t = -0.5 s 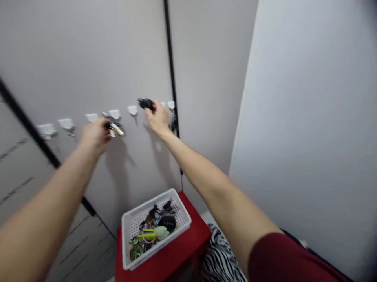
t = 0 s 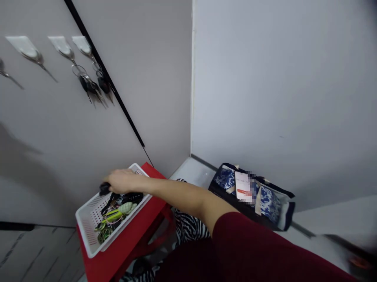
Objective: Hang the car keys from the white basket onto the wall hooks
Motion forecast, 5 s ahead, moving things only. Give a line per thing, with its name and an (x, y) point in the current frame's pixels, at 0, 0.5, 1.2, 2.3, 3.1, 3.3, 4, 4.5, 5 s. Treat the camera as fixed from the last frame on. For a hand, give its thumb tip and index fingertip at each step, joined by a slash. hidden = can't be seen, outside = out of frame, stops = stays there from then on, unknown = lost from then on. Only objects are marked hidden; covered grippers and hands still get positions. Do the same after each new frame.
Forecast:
bunch of small keys with silver clip: hidden outside (62, 174) hidden hidden hidden hidden hidden hidden
bunch of black-headed keys: (105, 188) (128, 189) hidden hidden hidden hidden hidden hidden hidden
black car key with fob: (104, 84) (104, 84) (104, 84) (104, 84) (99, 70) (87, 80) hidden hidden hidden
right hand: (110, 190)/(104, 188) (130, 189)/(130, 188) (65, 82)/(83, 75) (127, 201)/(126, 199) (81, 49)/(88, 55) (66, 68)/(71, 72) (82, 179)/(100, 186) (10, 145)/(40, 173) (72, 183)/(93, 196)

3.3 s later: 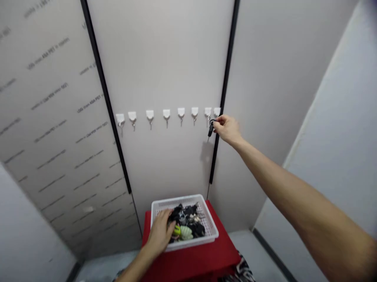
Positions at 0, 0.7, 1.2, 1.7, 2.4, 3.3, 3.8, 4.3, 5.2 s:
lime-green key fob with charm and lanyard: (181, 232) (181, 232) (181, 232) (181, 232) (179, 225) (179, 205) (183, 199) (187, 188) (155, 213)
left hand: (173, 222)/(173, 211) (158, 187)/(161, 200) (155, 158)/(163, 179) (166, 190)/(169, 210) (177, 236)/(176, 223) (171, 205)/(173, 203) (172, 203)/(177, 200) (182, 212)/(181, 208) (148, 194)/(151, 190)
right hand: (214, 125)/(212, 126) (182, 186)/(186, 198) (179, 154)/(179, 173) (177, 185)/(181, 203) (180, 222)/(183, 226) (179, 192)/(181, 195) (184, 187)/(182, 191) unknown

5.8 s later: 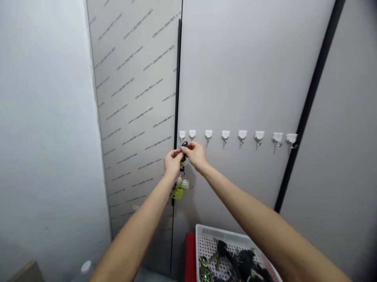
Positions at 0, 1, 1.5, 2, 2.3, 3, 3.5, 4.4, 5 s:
black car fob with leather strap: hidden hidden hidden hidden (236, 269) (241, 239) (229, 201) (192, 162) (193, 168)
left hand: (184, 153)/(182, 152) (178, 158)/(178, 155) (209, 227)/(211, 222) (224, 243)/(227, 246) (215, 228)/(218, 233) (222, 243)/(223, 248) (216, 213)/(220, 212) (192, 173)/(192, 167) (200, 194)/(198, 182)
right hand: (182, 147)/(185, 150) (191, 158)/(193, 160) (237, 248)/(232, 246) (241, 263)/(235, 254) (234, 257)/(230, 252) (237, 229)/(239, 232) (226, 183)/(227, 186) (190, 151)/(192, 154) (233, 244)/(230, 241)

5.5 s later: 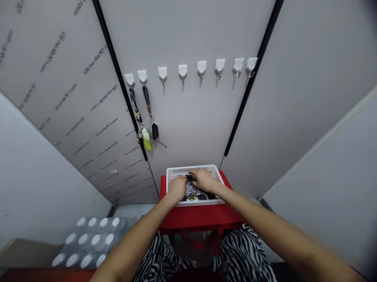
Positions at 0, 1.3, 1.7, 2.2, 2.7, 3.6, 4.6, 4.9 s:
black-headed keys with silver clip: (190, 179) (185, 170) (174, 135) (167, 105) (166, 108) stops
bunch of small keys with silver clip: hidden hidden hidden hidden hidden (199, 186) (186, 162) (179, 121)
left hand: (183, 185)/(187, 184) (182, 159)/(182, 162) (168, 117)/(168, 114) (158, 100)/(162, 91) (171, 131)/(173, 124) (195, 191)/(193, 188) (186, 150)/(188, 148) (179, 119)/(181, 113)
right hand: (194, 182)/(190, 175) (190, 159)/(187, 161) (170, 118)/(169, 120) (163, 88)/(162, 92) (182, 125)/(180, 124) (201, 191)/(197, 182) (186, 154)/(184, 156) (181, 112)/(181, 115)

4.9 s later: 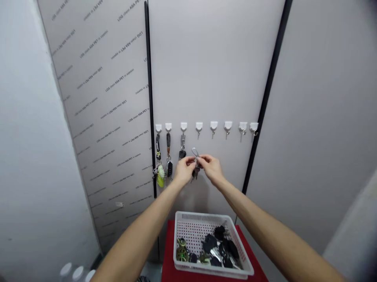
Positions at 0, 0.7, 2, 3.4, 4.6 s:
bunch of small keys with silver clip: (196, 166) (198, 155) stops
black car keys on ring: hidden hidden (210, 237) (213, 144) (213, 143)
left hand: (195, 163)/(197, 159) (195, 156)/(197, 149) (204, 232)/(206, 234) (210, 160)/(213, 150) (208, 235)/(210, 226)
right hand: (198, 159)/(196, 160) (199, 144)/(198, 146) (211, 233)/(206, 234) (217, 136)/(215, 139) (218, 226)/(215, 229)

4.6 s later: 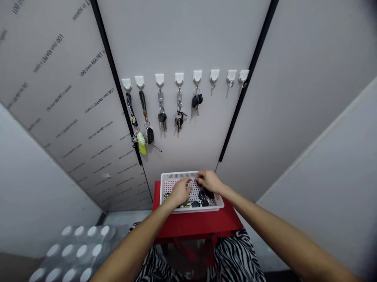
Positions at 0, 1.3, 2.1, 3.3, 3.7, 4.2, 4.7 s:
bunch of black-headed keys: (200, 181) (216, 92) (213, 98) stops
black keys on large ring: hidden (206, 195) (206, 195) (200, 191) (207, 156) (232, 91) (227, 101)
left hand: (190, 188)/(192, 180) (215, 105)/(215, 93) (194, 185)/(196, 178) (196, 186)/(199, 186) (202, 149)/(204, 144) (224, 117)/(227, 108) (207, 143)/(210, 136)
right hand: (199, 180)/(197, 182) (217, 84)/(215, 88) (207, 182)/(203, 182) (203, 187)/(201, 188) (210, 147)/(209, 150) (241, 79)/(240, 82) (237, 99)/(236, 97)

